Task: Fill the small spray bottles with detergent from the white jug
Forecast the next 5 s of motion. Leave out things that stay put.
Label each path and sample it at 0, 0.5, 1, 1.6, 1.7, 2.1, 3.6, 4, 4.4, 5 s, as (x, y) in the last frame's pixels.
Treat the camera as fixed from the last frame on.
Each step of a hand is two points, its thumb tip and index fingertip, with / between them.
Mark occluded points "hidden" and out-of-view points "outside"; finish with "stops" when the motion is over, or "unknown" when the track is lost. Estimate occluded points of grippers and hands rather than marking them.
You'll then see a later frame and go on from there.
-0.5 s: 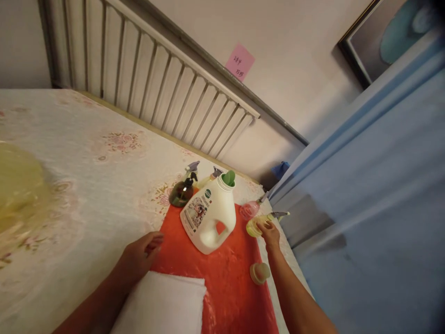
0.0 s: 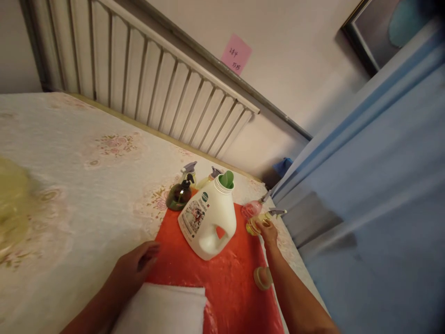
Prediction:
yellow spray bottle with grey trigger: (259, 224) (247, 246) stops
dark round bottle: (178, 197) (178, 197) (178, 197) (178, 197) (178, 197) (176, 201) (165, 217) (175, 261) (180, 256) (181, 254)
black pump head with white tube: (187, 182) (187, 182) (187, 182) (182, 184) (181, 185) (176, 188) (152, 220) (146, 282) (167, 282) (225, 307)
left hand: (156, 257)/(159, 246) (154, 258)/(160, 246) (151, 260)/(160, 248) (150, 260)/(158, 247) (150, 260)/(158, 247) (147, 259)/(156, 247) (147, 253)/(145, 229) (166, 289)/(170, 244) (171, 285)/(173, 242) (172, 283)/(174, 240)

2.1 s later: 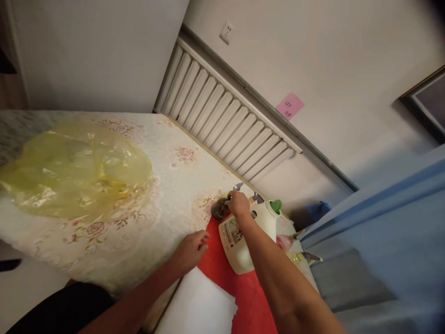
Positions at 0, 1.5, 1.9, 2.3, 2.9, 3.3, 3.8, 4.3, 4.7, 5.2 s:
dark round bottle: (220, 209) (215, 219) (218, 258) stops
black pump head with white tube: (230, 199) (227, 216) (229, 254) (266, 250) (269, 307) (282, 293) (278, 282) (278, 290) (263, 313) (262, 313)
left hand: (203, 246)/(210, 240) (204, 242)/(206, 223) (218, 274)/(225, 240) stops
right hand: (229, 202)/(228, 198) (228, 220)/(223, 213) (228, 258)/(222, 250) (262, 255)/(257, 252) (264, 302)/(263, 304) (271, 287)/(267, 284) (266, 281)/(265, 275) (265, 287)/(263, 281) (255, 304)/(255, 301) (264, 251)/(264, 249)

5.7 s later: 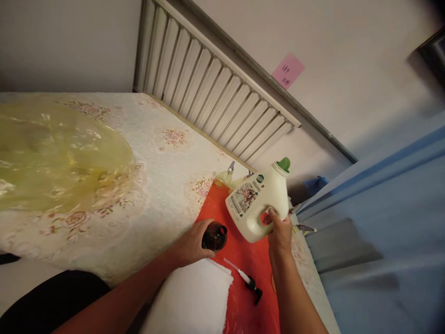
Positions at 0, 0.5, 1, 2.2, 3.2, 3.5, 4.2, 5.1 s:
white detergent jug: (259, 202) (287, 244) (288, 303) (286, 307) (289, 304) (291, 304) stops
right hand: (269, 208)/(271, 215) (305, 239)/(311, 253) (309, 284)/(295, 258) (292, 279)/(279, 253) (291, 272)/(278, 247) stops

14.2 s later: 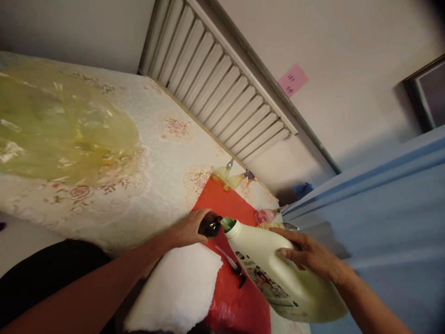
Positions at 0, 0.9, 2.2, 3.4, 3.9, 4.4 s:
white detergent jug: (280, 270) (280, 270) (280, 269) (265, 225) hidden hidden
right hand: (278, 251)/(267, 231) (278, 250)/(267, 230) (279, 250)/(267, 230) (298, 213)/(284, 216) unknown

